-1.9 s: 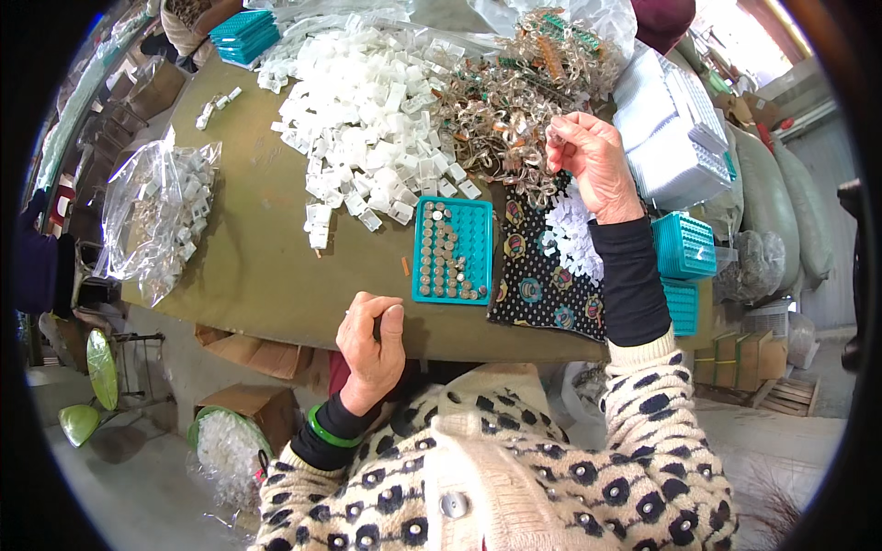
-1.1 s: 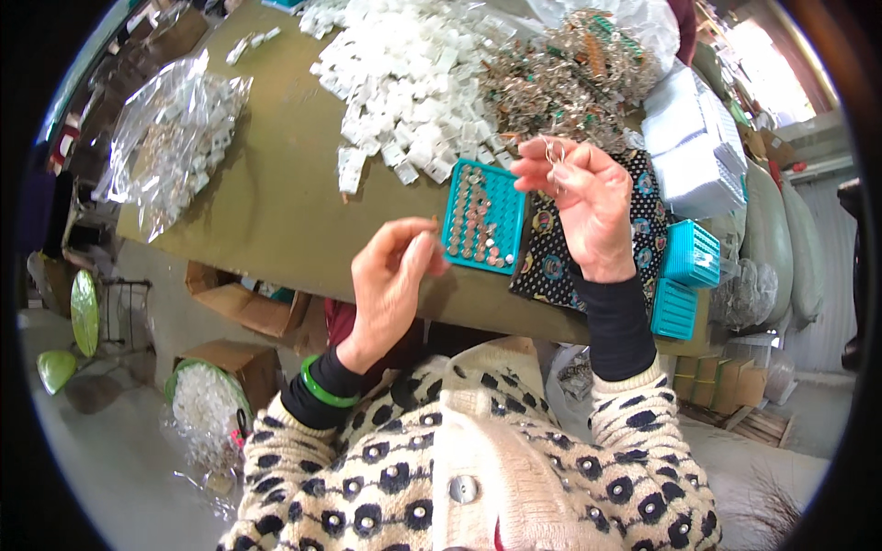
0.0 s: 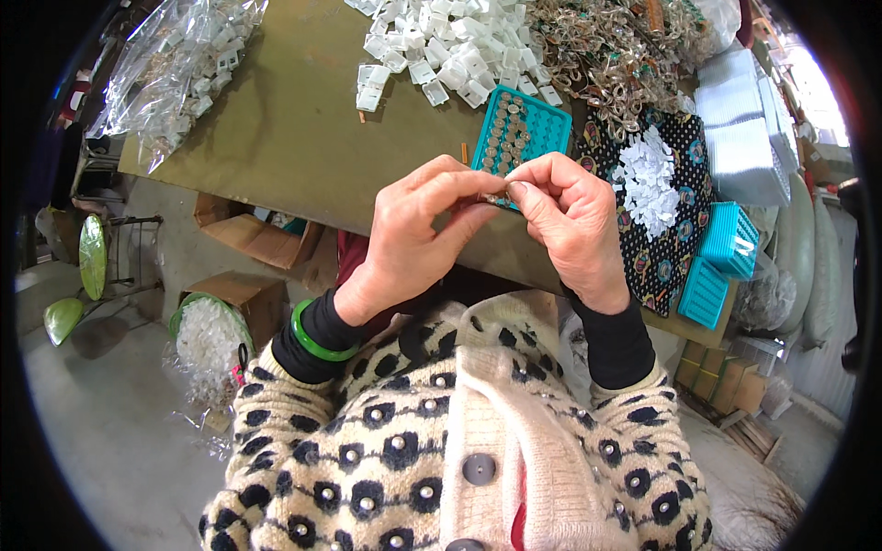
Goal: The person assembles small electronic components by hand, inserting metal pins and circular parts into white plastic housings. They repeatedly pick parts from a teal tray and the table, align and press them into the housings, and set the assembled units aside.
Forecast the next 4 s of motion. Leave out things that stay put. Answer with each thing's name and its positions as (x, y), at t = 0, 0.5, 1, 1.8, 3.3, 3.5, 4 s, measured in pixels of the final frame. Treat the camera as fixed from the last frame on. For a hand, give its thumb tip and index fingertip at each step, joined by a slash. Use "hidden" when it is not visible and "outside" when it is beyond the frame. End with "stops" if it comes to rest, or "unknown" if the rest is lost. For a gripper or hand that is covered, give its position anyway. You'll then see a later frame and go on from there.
LED circuit module with coiled wire: (499, 197) (504, 208) (519, 243) (481, 212) (516, 185) (504, 190) (474, 185)
white hinged plastic housing: (375, 88) (375, 88) (375, 88) (383, 78) (489, 168) (487, 174) (457, 168)
left hand: (486, 206)/(498, 179) (481, 189)/(488, 189) (503, 239)/(505, 249) (394, 91)/(374, 73) (475, 196)/(477, 160) (482, 204)/(477, 167) (460, 193)/(452, 179)
right hand: (515, 188)/(511, 190) (519, 215)/(520, 204) (528, 238)/(531, 238) (487, 225)/(488, 211) (526, 195)/(528, 185) (515, 199)/(516, 198) (486, 212)/(497, 202)

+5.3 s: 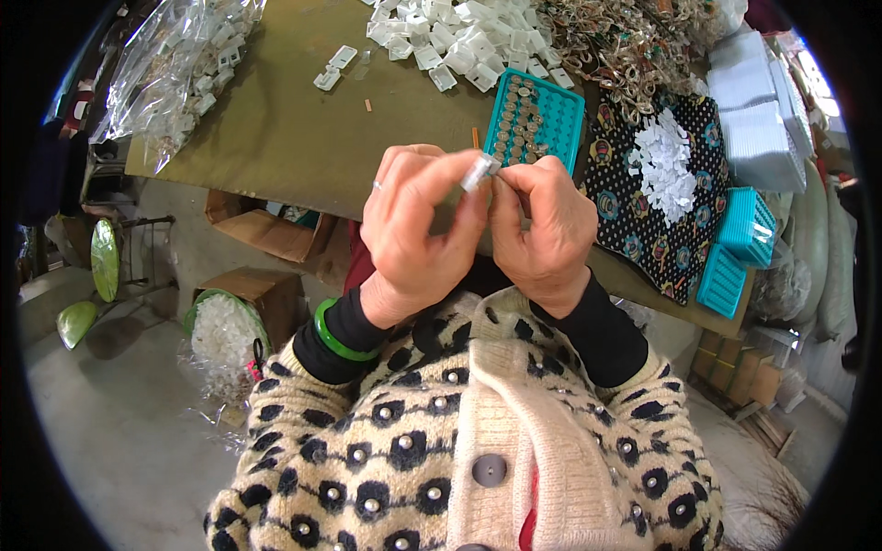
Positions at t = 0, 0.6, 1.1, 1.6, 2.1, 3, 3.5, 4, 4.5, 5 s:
LED circuit module with coiled wire: (492, 168) (497, 169) (471, 169) (459, 195) (454, 196) (474, 182) (483, 180) (487, 191) (487, 197) (506, 243)
white hinged plastic housing: (480, 171) (485, 174) (447, 153) (452, 168) (454, 180) (475, 163) (485, 162) (489, 174) (491, 184) (496, 172)
left hand: (481, 178)/(479, 152) (485, 175)/(483, 149) (450, 167)/(439, 130) (442, 187)/(451, 167) (455, 199)/(451, 181) (472, 187)/(477, 155) (486, 198)/(484, 161) (489, 208)/(488, 174) (489, 205)/(486, 188) (491, 182)/(496, 174)
right hand: (495, 180)/(508, 177) (499, 177)/(510, 178) (489, 181)/(490, 196) (551, 98)/(554, 104) (552, 108)/(557, 108) (554, 115)/(552, 115) (501, 185)/(500, 163) (509, 190)/(509, 178) (527, 183)/(521, 177) (541, 125)/(543, 116)

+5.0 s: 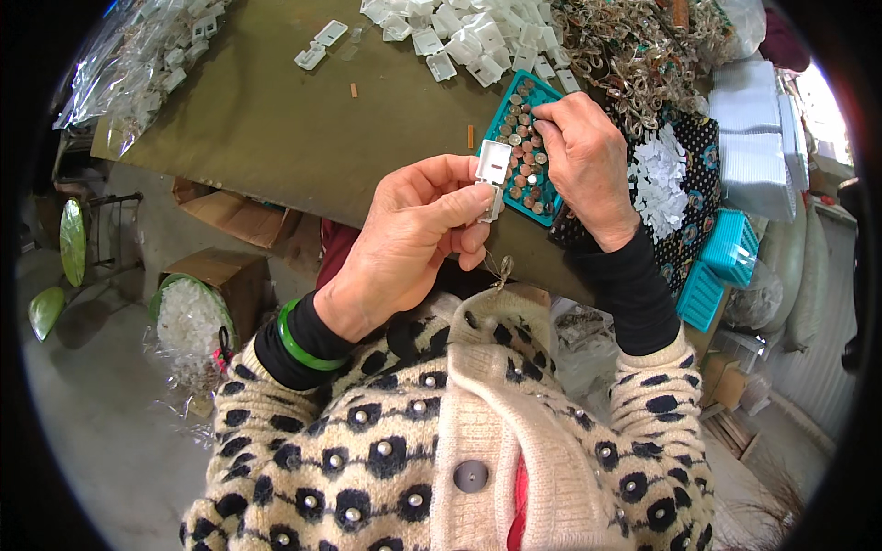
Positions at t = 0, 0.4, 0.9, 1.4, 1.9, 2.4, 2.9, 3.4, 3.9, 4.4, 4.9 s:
LED circuit module with coiled wire: (496, 255) (494, 252) (496, 193) (494, 209) (494, 214) (494, 205) (505, 206) (488, 205) (493, 200) (479, 204) (490, 215)
white hinged plastic housing: (492, 176) (491, 170) (500, 177) (500, 192) (501, 199) (500, 186) (512, 187) (493, 194) (495, 187) (486, 188) (501, 198)
silver button cell battery: (533, 118) (525, 162) (530, 183) hidden hidden hidden hidden hidden (500, 212) stops
left hand: (486, 187)/(490, 178) (490, 183)/(494, 173) (490, 194)/(500, 176) (493, 224)/(497, 195) (494, 227)/(500, 200) (492, 216)/(497, 189) (505, 219)/(509, 184) (492, 210)/(491, 196) (472, 210)/(491, 175) (462, 208)/(479, 181) (480, 223)/(488, 194)
right hand: (540, 125)/(543, 116) (534, 164)/(539, 158) (534, 202)/(534, 192) (513, 230)/(515, 213) (514, 241)/(513, 217) (509, 228)/(516, 205) (526, 220)/(531, 198) (528, 218)/(524, 203) (520, 205)/(526, 195) (493, 205)/(498, 195) (509, 212)/(508, 175)

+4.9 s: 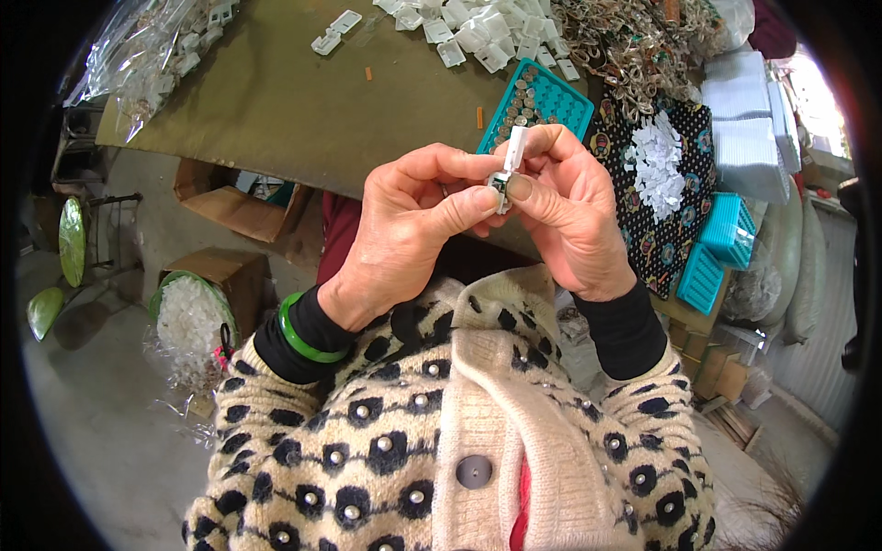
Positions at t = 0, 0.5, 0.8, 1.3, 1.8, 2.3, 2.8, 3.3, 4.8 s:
LED circuit module with coiled wire: (499, 185) (505, 171) (516, 177) (515, 220) (513, 257) (497, 251) (485, 252) hidden (456, 246)
white hinged plastic housing: (509, 168) (517, 165) (526, 173) (510, 205) (501, 193) (511, 194) (517, 200) (522, 203) (487, 189)
small white plastic tab: hidden hidden hidden hidden hidden hidden (568, 198) (539, 196) hidden
left hand: (489, 192)/(495, 167) (493, 170)/(501, 157) (506, 182)/(510, 162) (488, 182)/(499, 182) (479, 192)/(482, 174) (500, 201)/(510, 165) (498, 190)/(516, 171) (503, 190)/(516, 177) (495, 186)/(500, 164)
right hand: (518, 179)/(514, 147) (536, 152)/(535, 132) (535, 158)/(543, 146) (495, 207)/(513, 171) (580, 197)/(582, 169) (623, 168)/(626, 165) (572, 199)/(576, 194) (544, 198)/(546, 193) (599, 42)/(606, 43)

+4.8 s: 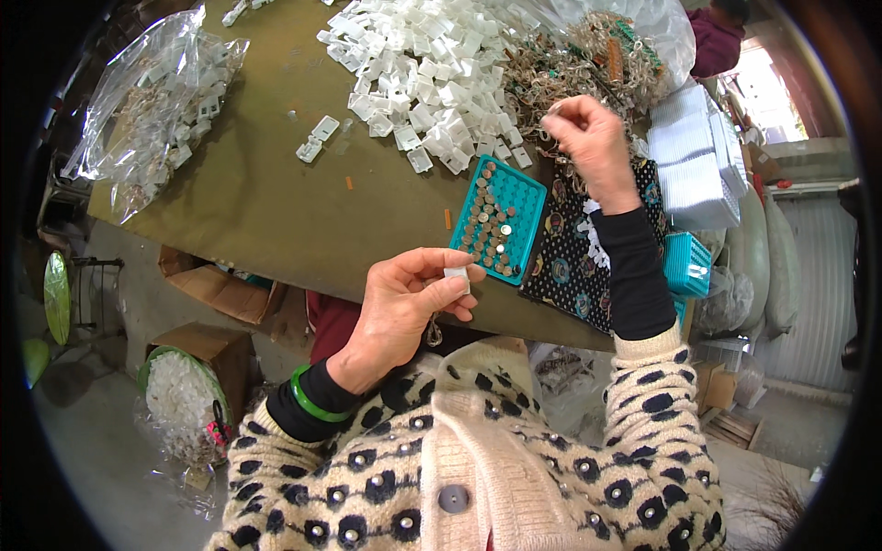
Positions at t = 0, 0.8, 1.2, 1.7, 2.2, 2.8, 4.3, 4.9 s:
LED circuit module with coiled wire: (434, 331) (425, 310) hidden hidden hidden hidden hidden hidden
white hinged plastic housing: (456, 280) (422, 254) (426, 255) (429, 282) (432, 312) (419, 312) (414, 304) (417, 304)
LED circuit module with coiled wire: hidden (511, 235) (517, 265) (475, 256) (464, 270) (441, 271) (434, 264) (439, 264)
left hand: (462, 277)/(465, 256) (453, 244)/(463, 222) (468, 242)/(464, 236) (458, 252)/(465, 243) (440, 272)/(447, 280) (409, 258)/(428, 278) (402, 254)/(430, 263) (408, 256)/(432, 263)
right hand: (547, 122)/(554, 121) (523, 217)/(517, 211) (518, 240)/(514, 243) (485, 264)/(493, 259) (473, 278)/(477, 274) (466, 274)/(472, 274) (469, 262)/(468, 265) (480, 267)/(481, 270)

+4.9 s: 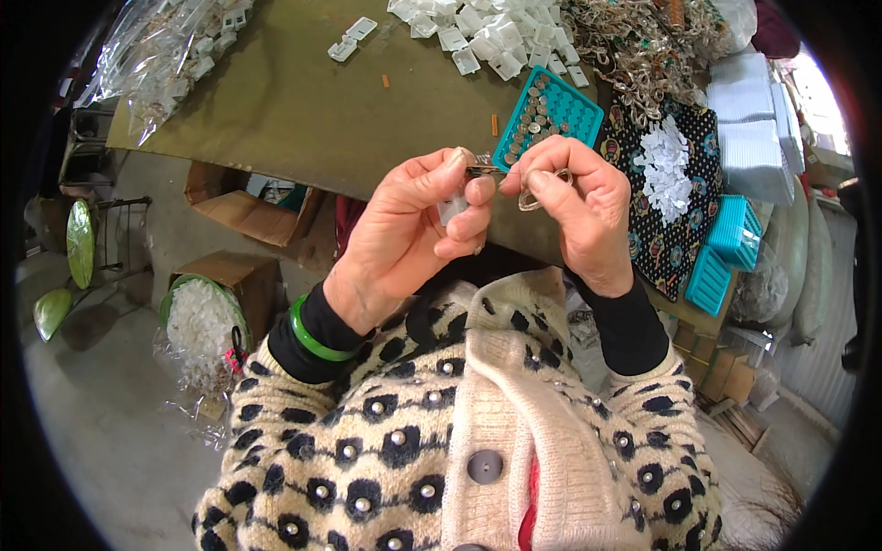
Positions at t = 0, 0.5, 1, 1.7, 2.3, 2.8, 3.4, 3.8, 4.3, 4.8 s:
white hinged plastic housing: (453, 208) (463, 215) (457, 221) hidden hidden (482, 176) (462, 186) (444, 185) (452, 196) (443, 175)
white hinged plastic housing: (351, 39) (351, 39) (351, 39) (367, 49) (521, 142) (536, 157) (520, 169) (504, 168) (505, 177) (489, 153)
LED circuit module with coiled wire: (482, 167) (493, 174) (489, 180) (526, 181) (547, 154) (562, 184) (535, 183) (512, 182) (513, 193) (503, 173)
left hand: (447, 153)/(474, 163) (463, 162)/(486, 177) (459, 171)/(469, 194) (353, 56)/(339, 49) (500, 156)/(515, 127) (516, 189)/(515, 145) (507, 201)/(499, 170) (495, 198)/(488, 175) (495, 208)/(491, 181) (489, 177)/(477, 158)
right hand: (529, 177)/(530, 180) (510, 179)/(511, 174) (516, 189)/(516, 181) (536, 186)/(535, 178) (560, 164)/(563, 156) (576, 191)/(578, 191) (546, 197)/(542, 192) (526, 205)/(527, 200) (524, 203)/(526, 203) (528, 187)/(528, 179)

